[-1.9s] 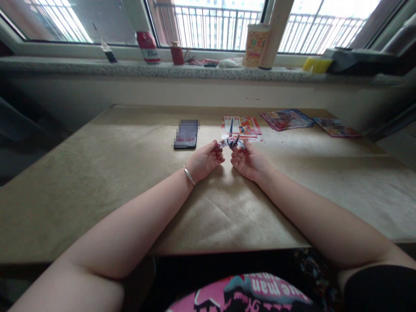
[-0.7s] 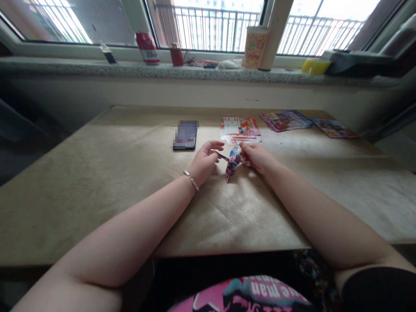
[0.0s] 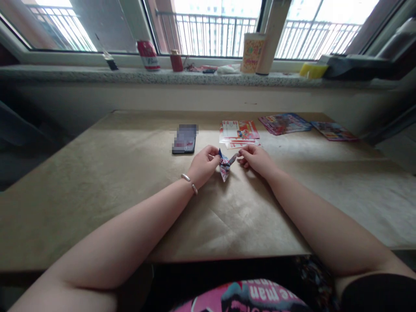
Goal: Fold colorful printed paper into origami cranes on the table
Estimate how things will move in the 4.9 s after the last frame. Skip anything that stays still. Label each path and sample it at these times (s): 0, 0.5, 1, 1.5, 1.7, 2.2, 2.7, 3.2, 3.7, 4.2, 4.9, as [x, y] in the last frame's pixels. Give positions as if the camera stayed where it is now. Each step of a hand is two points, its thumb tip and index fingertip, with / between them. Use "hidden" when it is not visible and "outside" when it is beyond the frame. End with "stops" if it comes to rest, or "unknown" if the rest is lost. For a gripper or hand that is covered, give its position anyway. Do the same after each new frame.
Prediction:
colorful origami crane: [225, 165] [216, 137] [208, 130] [206, 133] stops
colorful printed paper sheet: [239, 131] [239, 131] [239, 131] [239, 131] [239, 131] [239, 131] [238, 129] [236, 131] [228, 151] [232, 168] [230, 172]
left hand: [221, 158]/[221, 156] [208, 133]/[208, 131] [201, 126]/[201, 125] [205, 129]/[199, 118] [216, 144]/[215, 143] [217, 160]/[220, 158] [216, 161]/[220, 158] [216, 162]/[220, 158] [218, 162]/[221, 152] [221, 169]/[225, 157] [225, 188]/[224, 163]
right hand: [240, 151]/[240, 154] [237, 154]/[236, 154] [238, 154]/[236, 154] [237, 155]/[235, 154] [237, 155]/[235, 154] [239, 152]/[236, 149] [248, 140]/[247, 132] [245, 142]/[247, 143] [242, 160]/[239, 159] [245, 167]/[243, 168] [241, 180]/[234, 169]

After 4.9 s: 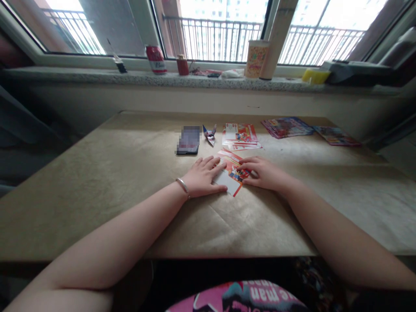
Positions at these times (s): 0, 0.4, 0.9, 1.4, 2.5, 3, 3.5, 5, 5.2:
left hand: [227, 189]/[226, 165] [226, 185]/[227, 167] [222, 181]/[225, 167] [227, 177]/[229, 163] [226, 178]/[231, 172] [228, 178]/[231, 169] [225, 175]/[227, 164] [225, 162]/[223, 161] [226, 163]/[222, 162]
right hand: [243, 181]/[236, 171] [239, 185]/[232, 172] [240, 184]/[235, 184] [245, 181]/[244, 184] [238, 167]/[241, 170] [234, 168]/[235, 161] [236, 169]/[234, 159] [233, 167]/[233, 162] [233, 167]/[233, 162]

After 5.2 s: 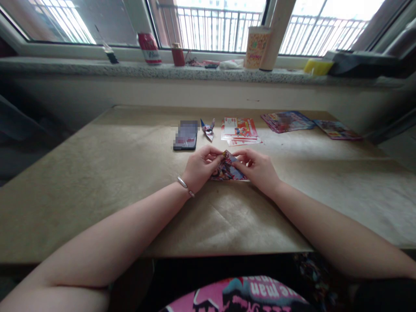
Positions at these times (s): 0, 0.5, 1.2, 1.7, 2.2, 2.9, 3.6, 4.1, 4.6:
colorful printed paper sheet: [228, 168] [229, 170] [223, 168] [225, 169] [231, 170] [235, 163] stops
left hand: [226, 158]/[222, 157] [226, 158]/[222, 158] [219, 154]/[215, 153] [220, 156]/[218, 155] [222, 163]/[223, 159] [229, 171]/[232, 161] [228, 178]/[229, 167] [232, 181]/[235, 162] [230, 180]/[231, 169]
right hand: [233, 163]/[233, 157] [233, 162]/[232, 159] [221, 153]/[225, 155] [222, 154]/[224, 155] [226, 155]/[228, 158] [231, 150]/[233, 153] [232, 148]/[233, 152] [231, 149]/[232, 153] [233, 146]/[234, 150]

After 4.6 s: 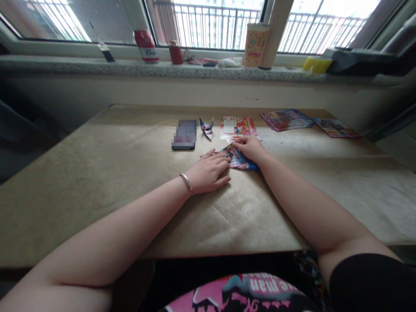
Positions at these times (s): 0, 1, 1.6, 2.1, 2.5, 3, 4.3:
right hand: [233, 145]/[234, 149] [233, 156]/[235, 155] [228, 168]/[233, 165] [232, 169]/[238, 167] [240, 170]/[244, 168] [249, 174]/[254, 170] [241, 157]/[240, 157]

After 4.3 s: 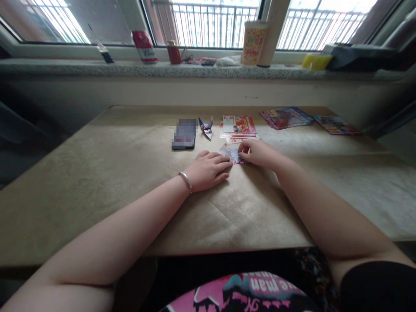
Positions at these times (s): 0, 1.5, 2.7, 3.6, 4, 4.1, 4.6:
left hand: [229, 175]/[233, 164] [204, 168]/[201, 173] [217, 168]/[221, 160] [224, 156]/[218, 159] [221, 157]/[217, 157] [219, 156]/[216, 156] [214, 153]/[211, 154]
right hand: [240, 155]/[240, 156] [237, 159]/[236, 158] [235, 165]/[231, 161] [228, 158]/[226, 159] [236, 155]/[235, 156] [242, 154]/[240, 154] [252, 152]/[250, 151]

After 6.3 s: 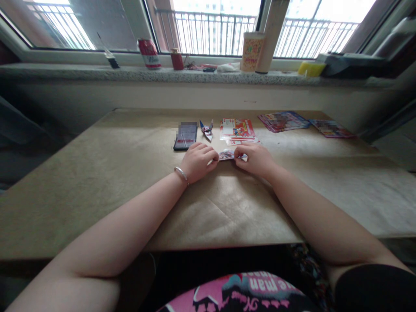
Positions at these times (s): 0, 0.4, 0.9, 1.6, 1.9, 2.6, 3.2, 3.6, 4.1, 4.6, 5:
colorful printed paper sheet: [226, 156] [234, 154] [233, 157] [224, 169] [227, 169] [223, 166] [221, 162] [223, 159] [225, 155] [224, 156] [223, 152]
left hand: [217, 159]/[215, 162] [214, 159]/[213, 161] [213, 160]/[214, 161] [216, 166]/[220, 158] [216, 162]/[220, 157] [220, 178]/[223, 158] [220, 170]/[219, 156] [217, 168]/[214, 157] [212, 161]/[212, 158] [215, 165]/[222, 161] [216, 165]/[221, 162]
right hand: [238, 159]/[236, 160] [249, 157]/[247, 157] [249, 161]/[245, 162] [237, 161]/[236, 161] [234, 162]/[235, 158] [227, 184]/[222, 160] [229, 171]/[229, 167] [238, 164]/[237, 164] [240, 159]/[238, 155] [236, 157]/[234, 159] [234, 161]/[234, 162]

